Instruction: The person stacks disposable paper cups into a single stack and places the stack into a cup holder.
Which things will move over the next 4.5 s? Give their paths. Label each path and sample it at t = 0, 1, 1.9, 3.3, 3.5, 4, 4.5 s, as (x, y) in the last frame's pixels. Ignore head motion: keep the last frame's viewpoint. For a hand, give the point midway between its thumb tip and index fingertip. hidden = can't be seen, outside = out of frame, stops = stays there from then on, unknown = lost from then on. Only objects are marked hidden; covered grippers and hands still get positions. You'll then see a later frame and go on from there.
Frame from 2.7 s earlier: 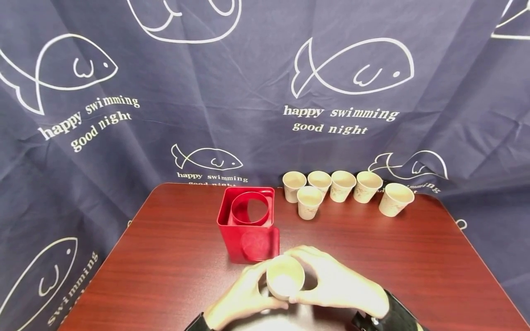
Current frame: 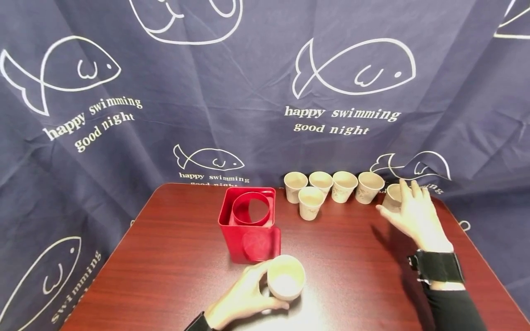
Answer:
white paper cup: (393, 197) (393, 199) (395, 200) (361, 237) (348, 245) (327, 245) (310, 245)
right hand: (392, 195) (398, 191) (399, 192) (355, 233) (343, 242) unknown

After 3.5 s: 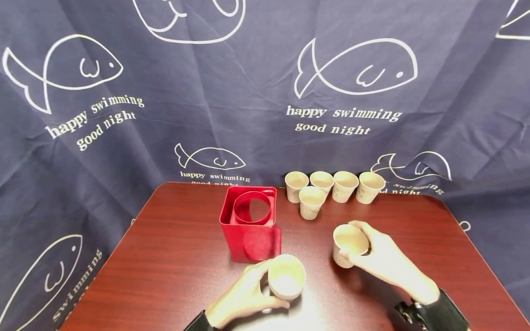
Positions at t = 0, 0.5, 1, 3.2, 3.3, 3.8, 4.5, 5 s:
white paper cup: (349, 245) (329, 245) (311, 245) hidden hidden (286, 277) stops

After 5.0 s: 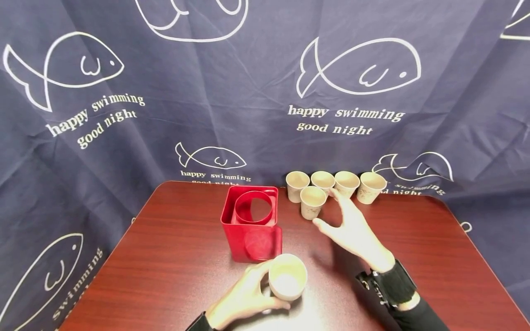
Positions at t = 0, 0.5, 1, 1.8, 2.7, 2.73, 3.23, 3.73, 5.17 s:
white paper cup: (312, 202) (312, 202) (312, 202) (312, 202) (311, 205) (310, 206) (310, 213) (310, 221) hidden
right hand: (319, 205) (323, 201) (317, 199) (312, 199) (308, 201) (307, 201) (305, 213) (304, 220) unknown

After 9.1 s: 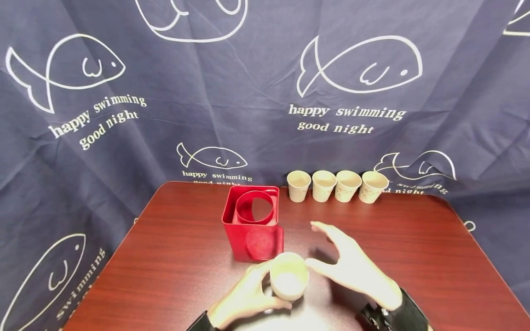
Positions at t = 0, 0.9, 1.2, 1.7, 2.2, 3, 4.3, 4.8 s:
white paper cup: (323, 186) (323, 186) (323, 186) (323, 186) (323, 186) (321, 185) (321, 192) (321, 201)
right hand: (307, 246) (315, 208) (314, 200) (315, 196) (321, 188) (325, 181) (321, 193) (320, 203)

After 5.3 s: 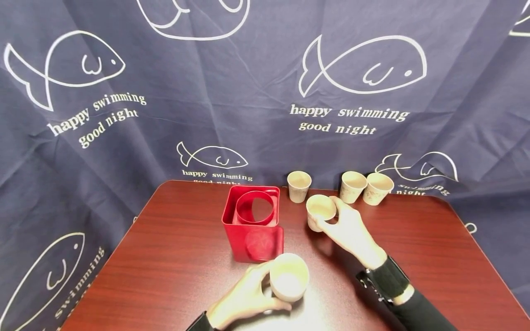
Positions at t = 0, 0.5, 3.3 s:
white paper cup: (320, 211) (322, 223) (294, 257)
right hand: (317, 213) (318, 224) (290, 264)

